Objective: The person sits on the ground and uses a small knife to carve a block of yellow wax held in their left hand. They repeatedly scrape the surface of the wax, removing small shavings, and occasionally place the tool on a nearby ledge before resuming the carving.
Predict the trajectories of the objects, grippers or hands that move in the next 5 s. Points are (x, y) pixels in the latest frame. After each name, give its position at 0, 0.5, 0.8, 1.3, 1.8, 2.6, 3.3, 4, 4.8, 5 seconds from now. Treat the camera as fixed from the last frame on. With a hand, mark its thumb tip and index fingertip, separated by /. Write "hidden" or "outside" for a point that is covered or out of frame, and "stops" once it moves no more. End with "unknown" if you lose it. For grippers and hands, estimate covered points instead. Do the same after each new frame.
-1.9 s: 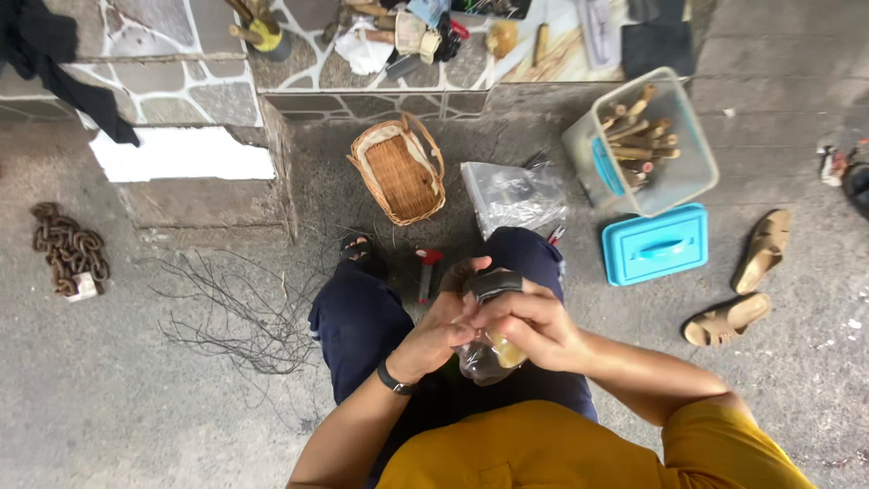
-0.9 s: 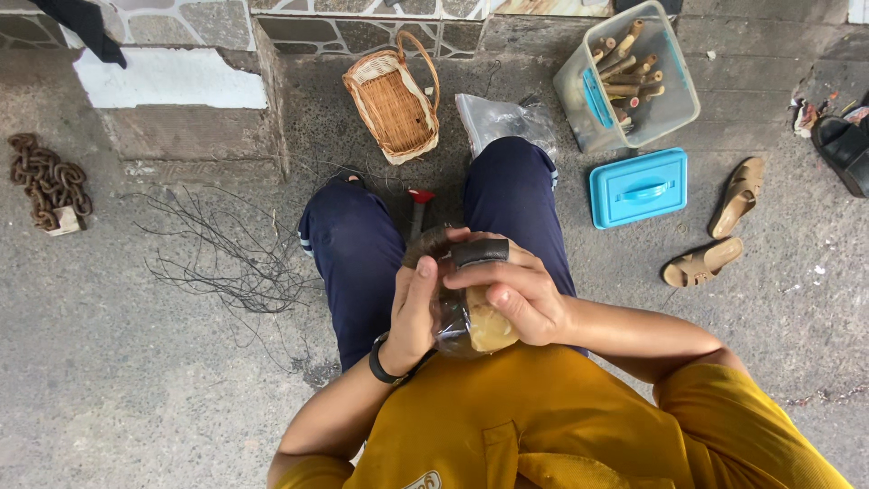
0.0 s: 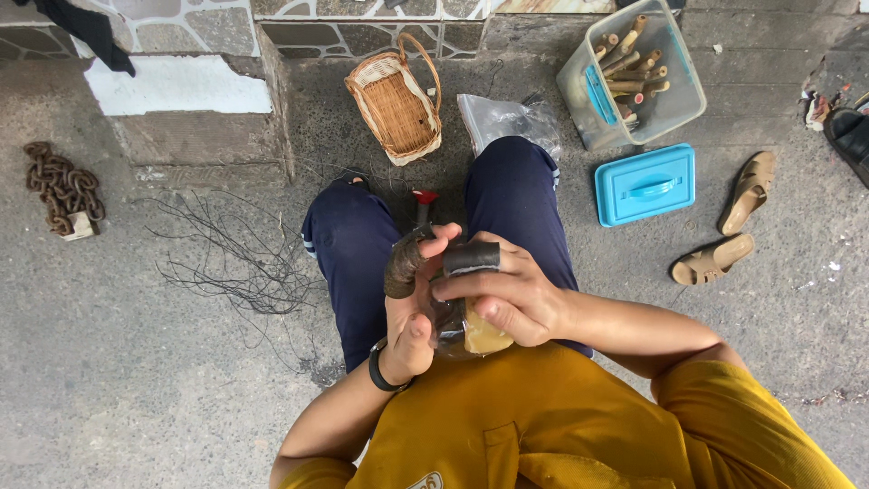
yellow wax block in clear plastic mold: (478, 327) (472, 353) (476, 360) (483, 314) (478, 323) (481, 294) (486, 326) (491, 294) (460, 305) (455, 301)
left hand: (411, 322)/(432, 242) (438, 379)/(457, 268) (452, 400)/(475, 281) (396, 325)/(420, 259) (400, 234)/(451, 217) (425, 272)/(456, 216) (404, 250)/(397, 195) (450, 255)/(479, 250) (426, 240)/(464, 247) (434, 232)/(459, 256)
right hand: (485, 305)/(433, 292) (501, 364)/(443, 340) (525, 386)/(466, 352) (575, 262)/(520, 251) (528, 272)/(461, 259) (508, 211)/(463, 256) (532, 235)/(480, 233) (419, 187)/(414, 209) (479, 284)/(438, 270) (480, 268)/(440, 264)

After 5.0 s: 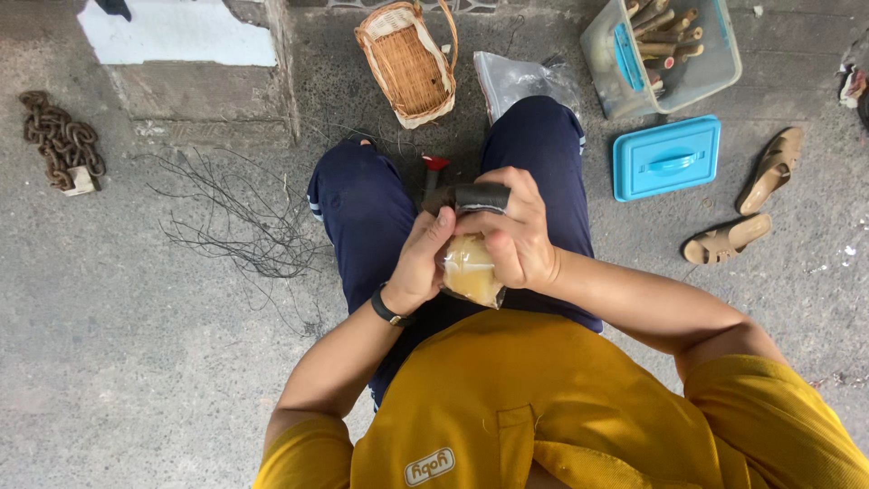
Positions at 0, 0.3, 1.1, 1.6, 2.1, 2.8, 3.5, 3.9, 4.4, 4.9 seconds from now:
yellow wax block in clear plastic mold: (471, 269) (448, 246) (473, 242) (467, 262) (463, 232) (455, 230) (452, 217) (458, 240) (469, 246) (460, 236)
left hand: (450, 196)/(475, 223) (407, 186)/(446, 174) (458, 241)/(475, 175) (481, 307)/(480, 205) (434, 216)/(474, 204) (405, 215)/(447, 183) (400, 201)/(448, 176) (414, 284)/(466, 166) (435, 293)/(473, 179) (402, 262)/(466, 167)
right hand: (502, 234)/(457, 230) (492, 193)/(472, 157) (492, 266)/(477, 205) (490, 282)/(481, 234) (478, 244)/(463, 180) (472, 203)/(469, 193) (491, 210)/(473, 194) (500, 246)/(511, 211) (514, 230)/(503, 214) (493, 227)/(485, 209)

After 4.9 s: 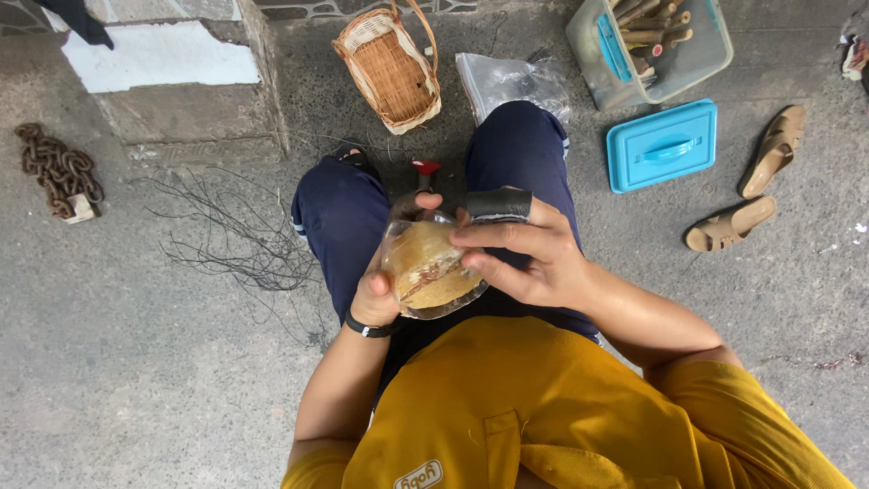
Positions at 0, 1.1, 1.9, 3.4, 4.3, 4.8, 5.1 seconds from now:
yellow wax block in clear plastic mold: (432, 266) (429, 255) (433, 258) (445, 183) (473, 217) (450, 230) (448, 231)
left hand: (375, 296)/(438, 192) (374, 274)/(423, 190) (381, 272)/(429, 199) (461, 230)/(401, 146) (408, 171)/(480, 163) (375, 237)/(436, 155) (387, 245)/(426, 157)
right hand: (462, 257)/(451, 241) (457, 232)/(449, 225) (466, 229)/(449, 226) (471, 226)/(480, 208) (471, 287)/(514, 154) (504, 292)/(521, 140) (484, 274)/(523, 143)

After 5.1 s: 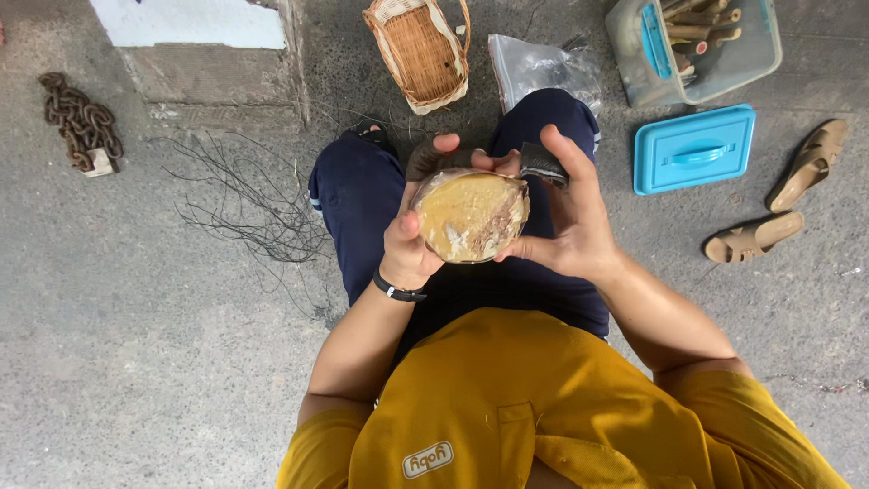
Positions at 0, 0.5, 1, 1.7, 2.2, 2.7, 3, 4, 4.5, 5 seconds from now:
yellow wax block in clear plastic mold: (470, 215) (421, 166) (498, 31) (515, 70) (474, 160) (459, 164) (459, 163) (440, 171) (454, 182) outside
small red-handled cutter: hidden (638, 109) (575, 155) (631, 102) (531, 211) (527, 213) (526, 211) (520, 207) (528, 193) outside
left hand: (407, 223)/(454, 136) (354, 174)/(431, 112) (446, 0)/outside (456, 68)/(507, 16) (433, 192)/(453, 95) (417, 197)/(433, 94) (441, 209)/(435, 102) (466, 249)/(377, 130) (492, 271)/(383, 154) outside
right hand: (501, 263)/(559, 130) (534, 189)/(551, 130) (572, 156)/(586, 157) (618, 126)/(635, 87) (513, 216)/(520, 178) (503, 218)/(506, 179) (498, 217)/(508, 177) (501, 222)/(510, 179) (537, 212)/(527, 172) outside

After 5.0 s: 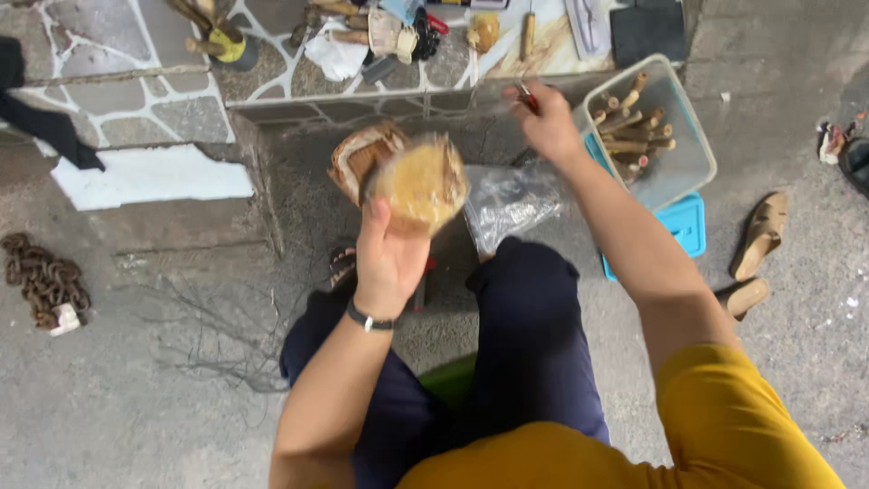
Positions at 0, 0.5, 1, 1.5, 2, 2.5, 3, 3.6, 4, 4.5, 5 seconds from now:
yellow wax block in clear plastic mold: (420, 186) (385, 155) (384, 159) (392, 191) (427, 289) (417, 466) outside outside outside outside outside
small red-handled cutter: (528, 99) (459, 32) (460, 29) (474, 107) (495, 237) outside outside (537, 486) (536, 484) outside (528, 487)
left hand: (380, 203)/(404, 157) (341, 159)/(368, 140) (339, 161)/(366, 140) (329, 191)/(368, 161) (368, 286)/(413, 252) outside/(397, 388) outside/(415, 415) outside/(414, 441) outside/(399, 449) outside/(408, 447) outside/(398, 465)
right hand: (512, 96)/(528, 112) (449, 40)/(465, 12) (454, 32)/(460, 19) (556, 216)/(553, 207) (598, 294)/(607, 306) outside/(508, 428) outside/(515, 478) (501, 488)/(506, 457) (506, 486)/(514, 457) outside/(517, 478) outside/(509, 460)

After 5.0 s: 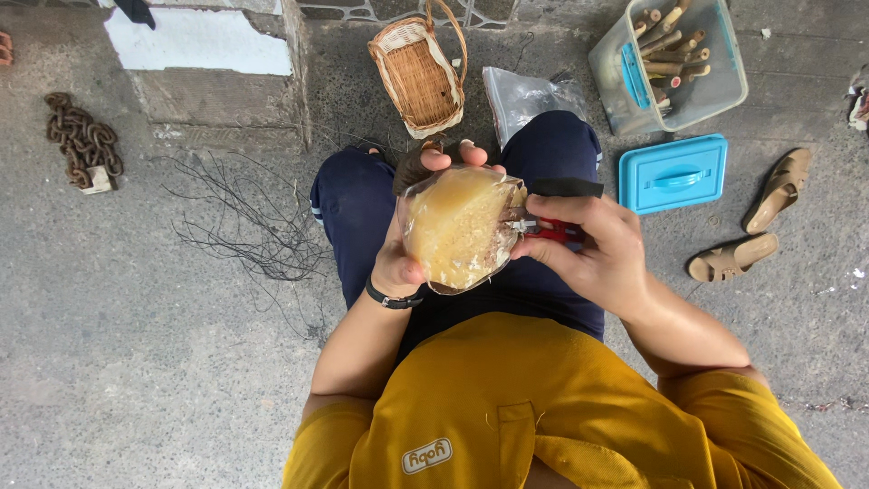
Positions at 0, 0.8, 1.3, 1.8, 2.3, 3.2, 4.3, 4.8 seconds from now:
yellow wax block in clear plastic mold: (463, 228) (465, 225) (463, 231) (466, 232) (463, 233) (453, 201) (484, 231) (487, 216)
small red-handled cutter: (546, 230) (546, 231) (548, 229) (552, 231) (551, 228) (617, 175) (593, 207) (576, 228)
left hand: (418, 293)/(439, 164) (418, 296)/(446, 163) (430, 298)/(440, 166) (423, 299)/(440, 165) (424, 306)/(438, 169) (382, 224)/(442, 140) (428, 265)/(473, 171) (449, 252)/(466, 162)
right hand: (515, 247)/(533, 197) (521, 244)/(529, 202) (520, 243)/(537, 196) (526, 245)/(540, 200) (523, 240)/(540, 195) (654, 202)/(609, 144) (544, 209)/(556, 188) (541, 200)/(541, 186)

